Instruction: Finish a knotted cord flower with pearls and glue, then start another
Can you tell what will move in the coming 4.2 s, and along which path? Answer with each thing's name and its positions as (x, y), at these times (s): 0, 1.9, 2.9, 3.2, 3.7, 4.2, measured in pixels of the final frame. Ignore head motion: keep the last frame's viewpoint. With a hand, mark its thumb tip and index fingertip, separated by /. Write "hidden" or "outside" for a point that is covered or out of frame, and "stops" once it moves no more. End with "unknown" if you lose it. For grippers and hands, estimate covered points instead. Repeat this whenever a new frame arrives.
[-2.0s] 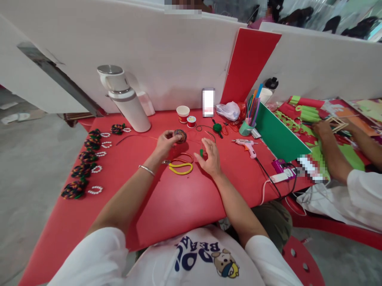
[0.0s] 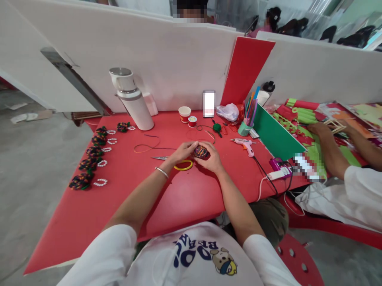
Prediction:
multicolored cord ball: (202, 152) (177, 129) stops
thin multicolored cord strand: (147, 145) (197, 141) (184, 146) (196, 153) (175, 150) (193, 149)
left hand: (201, 144)/(200, 150) (185, 133)/(177, 126) (173, 147)/(173, 149) (195, 154)/(195, 157) (171, 146)/(169, 149) (184, 148)/(181, 151)
right hand: (195, 157)/(197, 143) (205, 145)/(203, 149) (199, 149)/(199, 146) (191, 157)/(189, 152) (205, 149)/(205, 141) (205, 148)/(203, 153)

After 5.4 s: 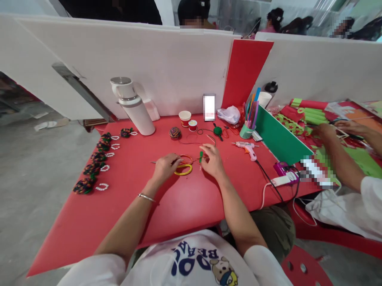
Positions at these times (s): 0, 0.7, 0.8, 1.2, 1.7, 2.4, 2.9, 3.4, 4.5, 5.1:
left hand: (181, 159)/(182, 161) (178, 159)/(179, 161) (182, 161)/(183, 163) (189, 165)/(189, 168) (182, 162)/(184, 165) (187, 161)/(185, 166) (184, 159)/(184, 160) (195, 169)/(193, 171) (186, 163)/(186, 170) (185, 162)/(187, 166)
right hand: (203, 158)/(198, 148) (200, 157)/(196, 155) (193, 163)/(189, 151) (186, 169)/(184, 163) (188, 165)/(188, 156) (190, 162)/(191, 164) (193, 156)/(195, 156) (193, 157)/(192, 158) (190, 167)/(182, 159) (189, 164)/(184, 162)

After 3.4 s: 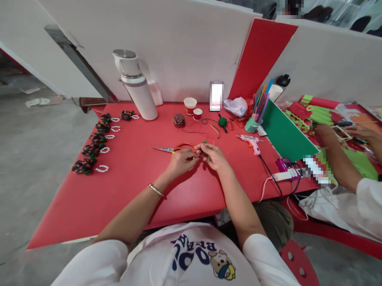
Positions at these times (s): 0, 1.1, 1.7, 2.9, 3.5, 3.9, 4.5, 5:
thin multicolored cord strand: (198, 154) (191, 151) (191, 150) (195, 151) (192, 149) (197, 153) (194, 150) (192, 152)
left hand: (199, 157)/(197, 160) (190, 151)/(189, 158) (189, 149)/(191, 154) (198, 151)/(195, 155) (194, 149)/(192, 149) (192, 148)/(191, 151) (191, 148)/(193, 153) (188, 152)/(188, 158)
right hand: (199, 145)/(196, 147) (194, 156)/(186, 147) (194, 152)/(188, 150) (199, 147)/(197, 150) (195, 152)/(194, 143) (202, 149)/(200, 140) (197, 153)/(191, 149) (193, 155)/(187, 150)

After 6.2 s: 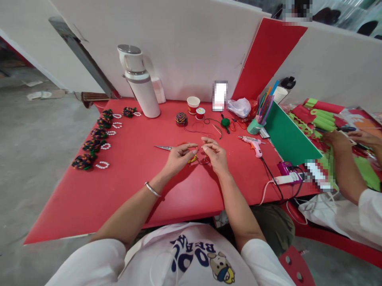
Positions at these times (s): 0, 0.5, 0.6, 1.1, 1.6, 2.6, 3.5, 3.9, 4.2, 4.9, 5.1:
green-handled crochet hook: (207, 145) (207, 145) (207, 145) (207, 145) (206, 147) (212, 157) (209, 162) (204, 163) stops
thin multicolored cord strand: (201, 155) (196, 151) (195, 151) (193, 149) (195, 154) (196, 158) (194, 156) stops
left hand: (199, 152)/(198, 147) (196, 147)/(195, 150) (195, 147)/(194, 149) (192, 147)/(190, 147) (193, 147)/(191, 150) (193, 152)/(191, 153) (191, 149)/(193, 153) (190, 150)/(191, 157) (190, 149)/(191, 155) (193, 152)/(191, 156) (193, 152)/(192, 156)
right hand: (204, 146)/(201, 149) (195, 155)/(193, 142) (195, 155)/(194, 142) (188, 162)/(186, 156) (207, 144)/(208, 143) (209, 151)/(210, 139) (200, 155)/(197, 158) (193, 162)/(197, 147) (199, 155)/(201, 162) (198, 156)/(199, 165) (200, 155)/(198, 161)

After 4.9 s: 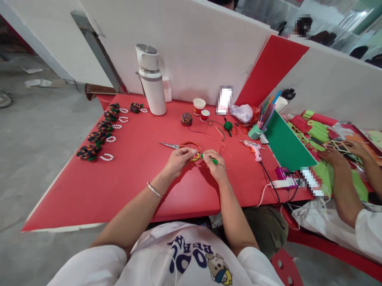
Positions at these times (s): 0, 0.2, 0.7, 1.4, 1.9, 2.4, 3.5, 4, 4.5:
green-handled crochet hook: (212, 160) (211, 159) (212, 159) (214, 161) (215, 165) (216, 163) (205, 167) (206, 167) (211, 167)
right hand: (204, 154)/(203, 164) (206, 153)/(202, 159) (204, 153)/(201, 156) (206, 150)/(202, 160) (208, 153)/(203, 161) (210, 153)/(203, 160) (199, 160)/(198, 154) (198, 163)/(198, 154) (203, 159)/(198, 156)

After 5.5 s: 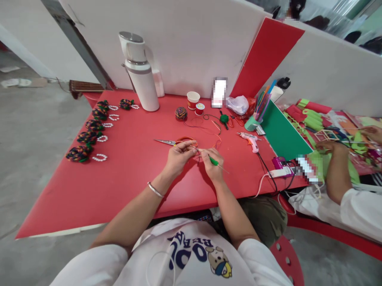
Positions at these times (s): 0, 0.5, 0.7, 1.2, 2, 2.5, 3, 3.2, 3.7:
green-handled crochet hook: (213, 160) (202, 162) (205, 163) (211, 161) (217, 162) (219, 163) (215, 162) (215, 162) (217, 156)
thin multicolored cord strand: (198, 153) (196, 149) (196, 150) (195, 159) (194, 162) (192, 162) (197, 158) (196, 157) (200, 147)
left hand: (200, 150)/(196, 142) (199, 150)/(195, 141) (198, 151)/(196, 144) (197, 155)/(196, 148) (195, 159)/(195, 153) (195, 159)/(195, 154) (199, 157)/(199, 149) (200, 156)/(199, 148) (202, 147)/(200, 138)
right hand: (202, 152)/(196, 151) (194, 158)/(196, 148) (195, 160)/(195, 149) (200, 164)/(195, 154) (204, 163)/(199, 159) (205, 161)/(201, 160) (203, 157)/(197, 155) (203, 158)/(198, 155) (203, 148)/(199, 148)

